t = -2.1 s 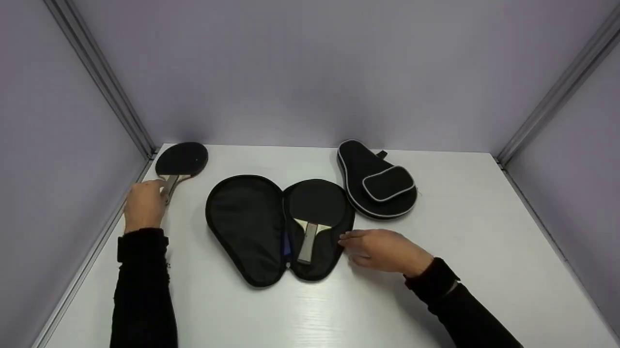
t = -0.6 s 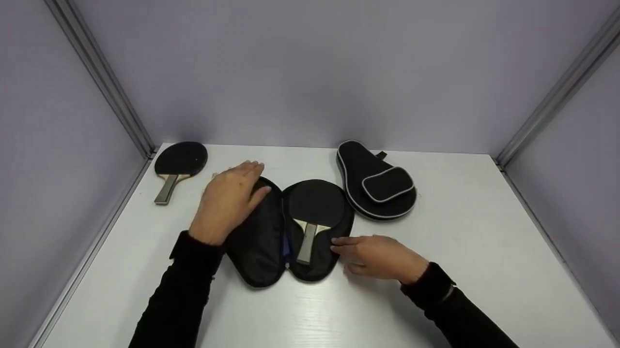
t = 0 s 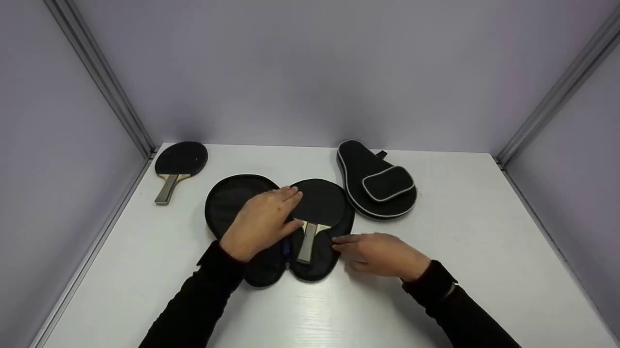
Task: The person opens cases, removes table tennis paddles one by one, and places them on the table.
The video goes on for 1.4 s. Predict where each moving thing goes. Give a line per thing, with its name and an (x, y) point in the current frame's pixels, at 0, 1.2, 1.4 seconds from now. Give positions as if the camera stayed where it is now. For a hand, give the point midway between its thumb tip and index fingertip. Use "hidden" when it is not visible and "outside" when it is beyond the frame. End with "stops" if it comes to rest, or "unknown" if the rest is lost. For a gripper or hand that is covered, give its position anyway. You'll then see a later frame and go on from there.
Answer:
left hand: (302, 207) (315, 249) (315, 247)

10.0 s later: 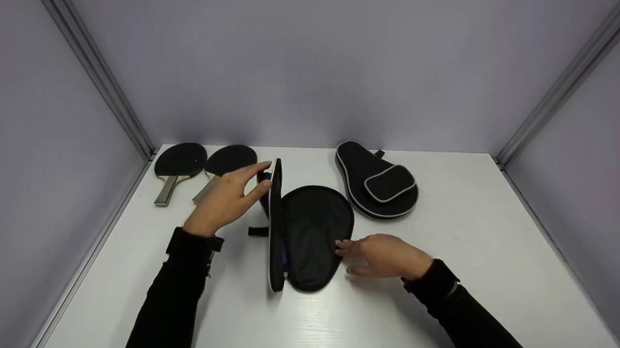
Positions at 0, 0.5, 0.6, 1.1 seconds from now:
blue paddle case with black lining: (298, 232) (301, 239) (301, 240) (290, 247)
left hand: (272, 172) (295, 196) (297, 200) (294, 208)

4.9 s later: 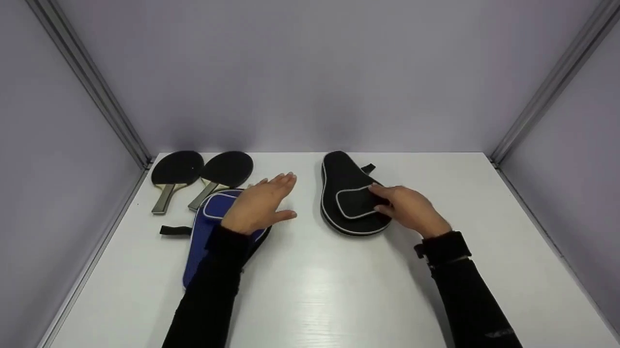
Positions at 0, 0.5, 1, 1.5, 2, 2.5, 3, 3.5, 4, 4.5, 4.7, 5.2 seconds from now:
black paddle case with white piping: (353, 196) (344, 200) (338, 202) (337, 202) (337, 203) (335, 199) (333, 199) (341, 211) (350, 226) (351, 227) (350, 226) (348, 220)
left hand: (295, 195) (340, 203) (341, 210) (340, 211) (339, 211) (338, 209) (340, 207) (361, 215) (360, 222) (340, 223) (340, 221) (338, 215)
right hand: (373, 196) (363, 202) (360, 207) (380, 221) (380, 228) (384, 232) (379, 230) (397, 215) stops

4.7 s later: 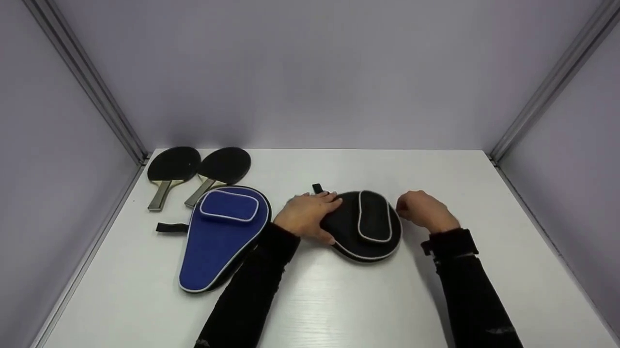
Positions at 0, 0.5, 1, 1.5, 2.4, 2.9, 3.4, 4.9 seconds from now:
black paddle case with white piping: (349, 223) (346, 217) (342, 204) (339, 196) (352, 208) (351, 214) (345, 206) (333, 206)
left hand: (338, 218) (337, 212) (334, 201) (331, 197) (349, 216) (357, 239) (357, 229) (356, 229)
right hand: (399, 213) (399, 212) (394, 212) (382, 224) (391, 206) (393, 205) (380, 209) (381, 205)

